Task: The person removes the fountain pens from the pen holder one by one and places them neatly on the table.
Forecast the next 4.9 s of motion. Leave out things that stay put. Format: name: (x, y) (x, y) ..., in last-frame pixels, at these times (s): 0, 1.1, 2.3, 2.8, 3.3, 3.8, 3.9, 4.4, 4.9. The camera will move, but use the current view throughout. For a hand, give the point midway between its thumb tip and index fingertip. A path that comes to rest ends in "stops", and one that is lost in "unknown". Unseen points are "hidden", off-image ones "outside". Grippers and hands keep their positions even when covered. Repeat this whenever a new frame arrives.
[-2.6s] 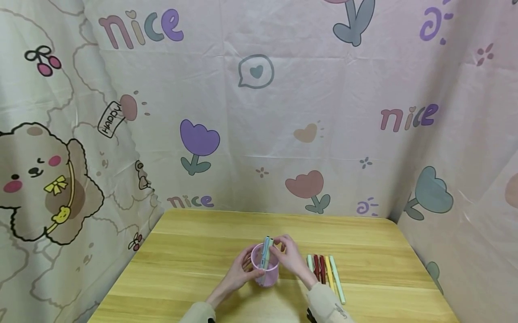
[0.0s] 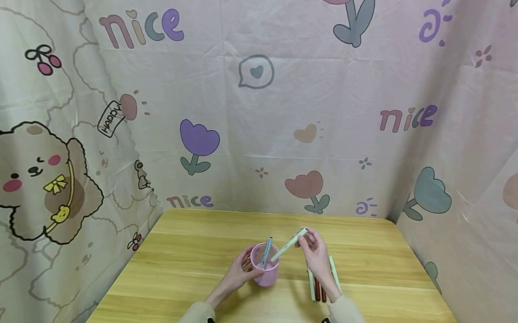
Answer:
light green fountain pen: (290, 244) (324, 254) (347, 270) (346, 273) (345, 277) stops
right hand: (295, 235) (322, 236) (339, 255) (339, 261) (337, 265) stops

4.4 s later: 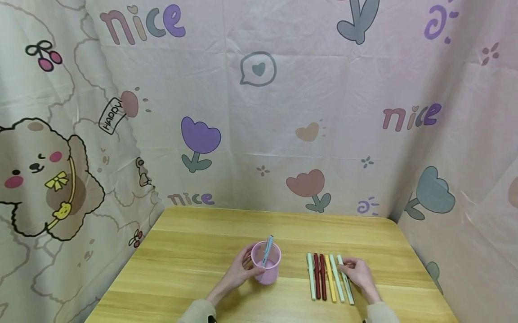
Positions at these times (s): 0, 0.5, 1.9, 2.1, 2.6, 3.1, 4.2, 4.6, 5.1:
right hand: (337, 267) (337, 268) (338, 268) (338, 266) (325, 253) (276, 247) (262, 245) (263, 246) (265, 248)

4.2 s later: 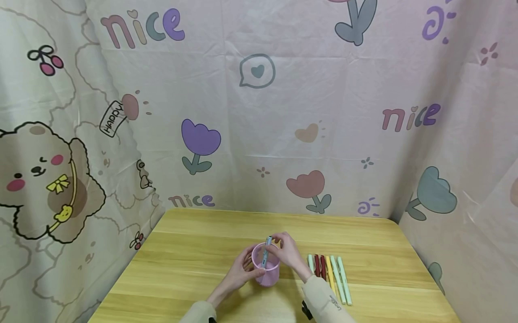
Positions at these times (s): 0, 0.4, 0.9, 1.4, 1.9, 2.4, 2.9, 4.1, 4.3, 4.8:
light blue fountain pen: (266, 253) (267, 253) (268, 254) (272, 250) (281, 242) (295, 238) (314, 241) (350, 264) (351, 267) (353, 272)
right hand: (262, 246) (263, 247) (265, 250) (271, 246) (284, 240) (301, 236) (320, 236) (342, 249) (345, 253) (345, 258)

